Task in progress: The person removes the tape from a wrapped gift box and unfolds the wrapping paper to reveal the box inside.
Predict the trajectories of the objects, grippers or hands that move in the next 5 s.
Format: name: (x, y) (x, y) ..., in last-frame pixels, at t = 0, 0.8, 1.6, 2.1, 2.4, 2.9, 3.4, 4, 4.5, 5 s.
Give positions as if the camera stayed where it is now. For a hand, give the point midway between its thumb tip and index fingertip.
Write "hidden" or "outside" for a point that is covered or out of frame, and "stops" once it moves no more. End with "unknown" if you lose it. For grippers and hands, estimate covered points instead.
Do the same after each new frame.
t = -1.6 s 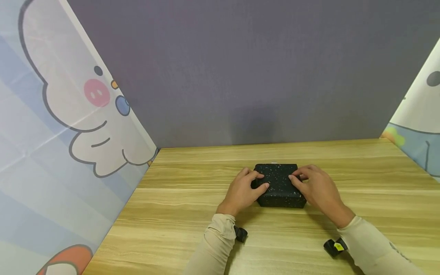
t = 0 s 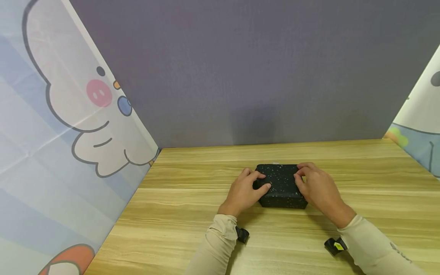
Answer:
piece of clear tape: hidden (296, 175) (297, 176) (300, 177) (302, 178) (311, 180) hidden hidden hidden hidden
right hand: (299, 180) (300, 178) (304, 178) (308, 177) (309, 177) (314, 177) (320, 179) (320, 175) (305, 177) (302, 178)

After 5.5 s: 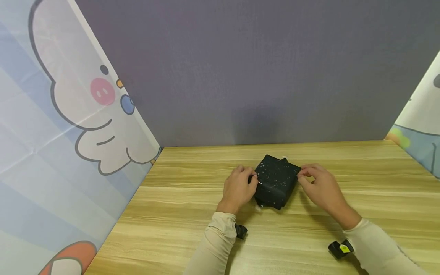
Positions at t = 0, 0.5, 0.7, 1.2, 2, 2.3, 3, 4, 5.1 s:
black speckled wrapping paper: (276, 182) (275, 181) (274, 181) (273, 181) (275, 183) (276, 183) (278, 179) (282, 177) (289, 177)
left hand: (257, 179) (261, 184) (261, 186) (263, 190) (260, 180) stops
right hand: (303, 178) (295, 184) (289, 184) (282, 190) (287, 186) (290, 184) (297, 179) (306, 167) (326, 167)

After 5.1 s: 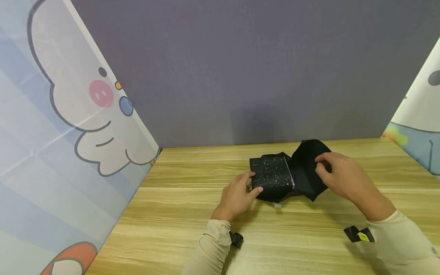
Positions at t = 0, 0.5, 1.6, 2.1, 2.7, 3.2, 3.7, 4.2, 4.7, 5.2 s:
black speckled wrapping paper: (286, 176) (289, 177) (294, 182) stops
left hand: (260, 182) (260, 182) (259, 182) (259, 182) (282, 189) (296, 191) (295, 193) (292, 188) (279, 181) (256, 172)
right hand: (322, 166) (323, 174) (323, 193) (323, 194) (323, 196) (322, 197) (322, 197) (320, 198) (318, 199) (305, 191)

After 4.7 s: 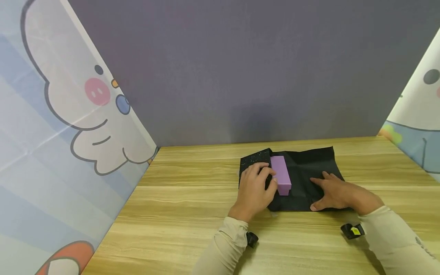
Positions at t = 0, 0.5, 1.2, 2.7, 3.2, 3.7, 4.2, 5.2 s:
black speckled wrapping paper: (292, 181) (293, 179) (291, 180) (277, 187) stops
left hand: (277, 179) (254, 170) (233, 169) (217, 188) (222, 192) (226, 194) (227, 190) unknown
right hand: (315, 197) (302, 189) (292, 182) (294, 191) (296, 197) (296, 200) (296, 200) (313, 192)

